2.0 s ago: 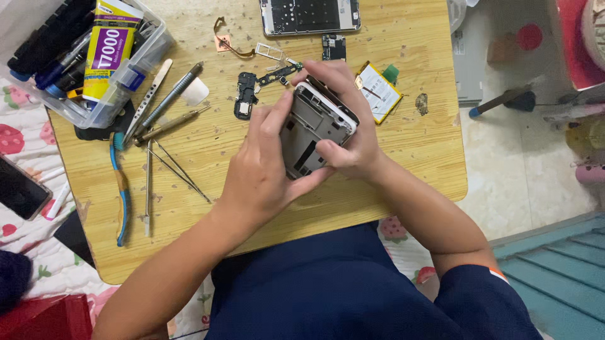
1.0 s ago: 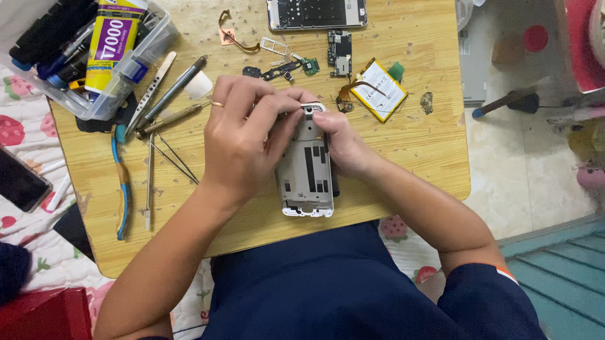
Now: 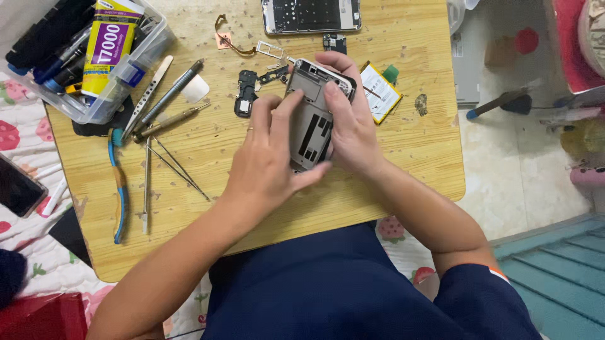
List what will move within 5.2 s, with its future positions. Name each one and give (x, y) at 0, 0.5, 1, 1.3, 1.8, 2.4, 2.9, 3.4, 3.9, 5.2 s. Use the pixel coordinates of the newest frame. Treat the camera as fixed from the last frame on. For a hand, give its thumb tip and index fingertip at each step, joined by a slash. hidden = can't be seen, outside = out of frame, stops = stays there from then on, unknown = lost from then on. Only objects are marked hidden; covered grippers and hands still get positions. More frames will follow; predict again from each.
white phone screen and frame assembly: (312, 118) (315, 118) (317, 116) (298, 109) (303, 110) (309, 100) (305, 101) (313, 93) (294, 105) (293, 122)
left hand: (326, 173)/(297, 99) (324, 167)/(304, 96) (326, 161)/(298, 104) (309, 153)/(279, 94) (282, 132)/(279, 108) (313, 138)/(316, 110) (311, 189)/(311, 114) (326, 163)/(311, 119) (285, 119)/(274, 101) (262, 103)/(232, 55)
right hand: (329, 88)/(320, 66) (361, 78)/(322, 53) (371, 81)/(323, 48) (307, 119)/(303, 58) (317, 101)/(317, 55) (333, 103)/(285, 101) (336, 77)/(286, 82) (350, 76)/(287, 78) (303, 102)/(292, 97) (296, 118)/(283, 104)

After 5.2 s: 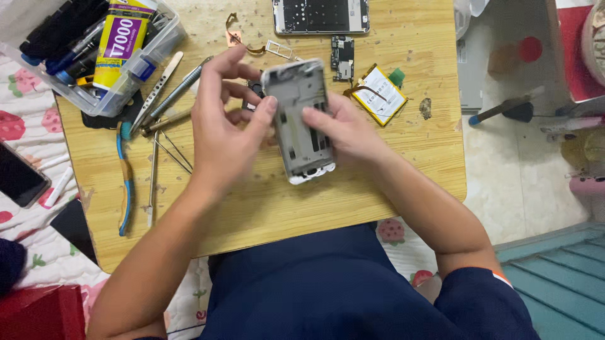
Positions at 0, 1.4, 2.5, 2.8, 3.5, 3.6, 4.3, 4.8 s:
white phone screen and frame assembly: (301, 123) (299, 144) stops
black phone motherboard with metal shields: (342, 59) (342, 59) (342, 59) (342, 59) (342, 59) (345, 57) (354, 58) (345, 77)
left hand: (272, 103)/(245, 55) (291, 174)/(304, 112) (144, 82)/(158, 76) (179, 82)/(193, 76) (198, 81)/(212, 76) (200, 83)/(217, 77) (223, 88)/(239, 86) (255, 97)/(261, 92)
right hand: (304, 118)/(290, 105) (314, 141)/(309, 122) (376, 56)/(382, 27) (352, 75)/(351, 45) (347, 78)/(345, 47) (345, 82)/(346, 46) (344, 90)/(348, 46) (322, 107)/(346, 47)

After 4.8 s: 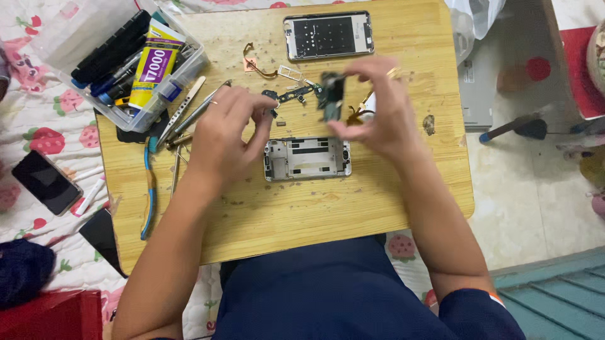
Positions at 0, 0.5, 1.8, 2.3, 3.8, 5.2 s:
black phone motherboard with metal shields: (332, 97) (288, 147) (256, 146) (270, 157) (277, 160) (276, 160)
left hand: (268, 116)/(274, 111) (300, 171)/(287, 125) (256, 171)/(247, 123) (268, 175)/(266, 137) (275, 183)/(278, 140) (262, 157)/(260, 160)
right hand: (329, 124)/(349, 72) (289, 166)/(294, 122) (298, 181)/(293, 167) (294, 185)/(293, 184) (295, 182)/(295, 184) (284, 181)/(282, 161)

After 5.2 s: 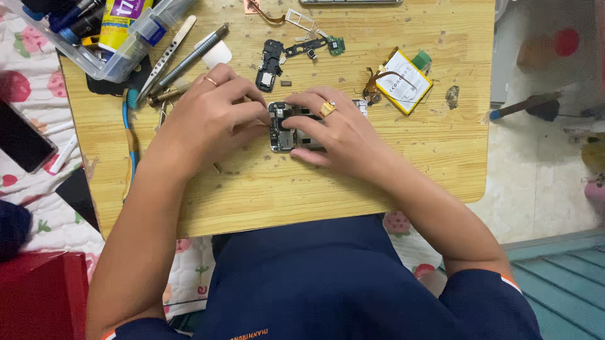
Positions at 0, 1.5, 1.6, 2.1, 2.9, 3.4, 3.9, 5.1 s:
white phone screen and frame assembly: (315, 127) (315, 128) (314, 128) (315, 131) (314, 131) (314, 130) (317, 118) (305, 103)
black phone motherboard with metal shields: (282, 127) (284, 137) (284, 135) (283, 135) (283, 134) (283, 133) (286, 120) (289, 69)
left hand: (265, 121)/(263, 125) (279, 105)/(272, 112) (277, 106)/(273, 111) (261, 129)/(260, 121) (263, 141)/(263, 127) (268, 140)/(269, 142) (271, 123)/(269, 128) (296, 133)/(279, 68)
right hand: (289, 151)/(288, 128) (298, 143)/(289, 142) (296, 144)/(288, 140) (297, 154)/(296, 139) (296, 153)/(294, 139) (303, 157)/(298, 145) (306, 147)/(294, 125) (314, 120)/(314, 105)

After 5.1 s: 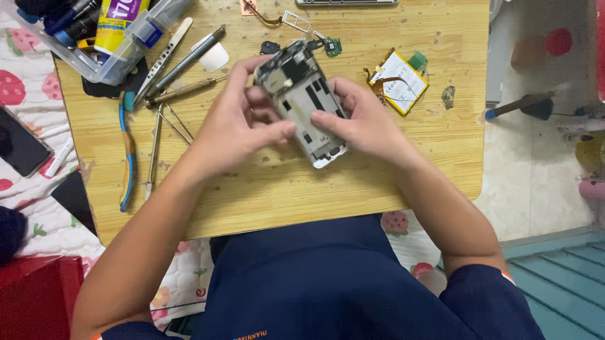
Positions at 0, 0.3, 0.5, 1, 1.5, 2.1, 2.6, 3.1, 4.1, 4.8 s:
white phone screen and frame assembly: (302, 104) (299, 96) (301, 95) (313, 102) (324, 131) (314, 143) (310, 145) (312, 155) (300, 154) (300, 142)
black phone motherboard with metal shields: (286, 70) (289, 55) (291, 53) (311, 60) (320, 91) (299, 108) (294, 105) (299, 114) (292, 111) (300, 101)
left hand: (294, 134)/(277, 70) (295, 125)/(281, 85) (291, 123)/(281, 72) (292, 126)/(294, 108) (309, 150)/(307, 125) (295, 127)/(296, 114) (288, 118)/(289, 92) (288, 121)/(298, 101) (294, 133)/(290, 94) (298, 113)/(292, 105)
right hand: (312, 121)/(312, 106) (310, 112)/(315, 100) (311, 114)/(314, 102) (317, 119)/(314, 86) (323, 100)/(320, 89) (309, 123)/(302, 110) (314, 136)/(297, 102) (319, 115)/(293, 116) (318, 107)/(296, 105) (325, 98)/(308, 113)

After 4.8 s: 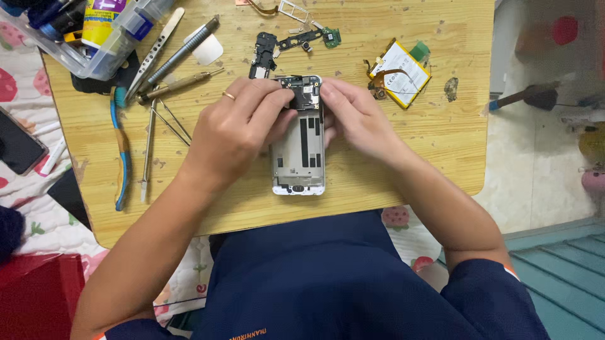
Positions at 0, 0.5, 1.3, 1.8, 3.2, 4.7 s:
left hand: (294, 107)/(287, 98) (292, 109)/(284, 92) (285, 123)/(284, 89) (279, 104)/(279, 97) (271, 97)/(272, 90) (275, 91)/(279, 90)
right hand: (322, 91)/(304, 106) (321, 94)/(306, 108) (320, 97)/(296, 97) (317, 97)/(294, 101) (322, 92)/(296, 97) (319, 93)/(296, 90)

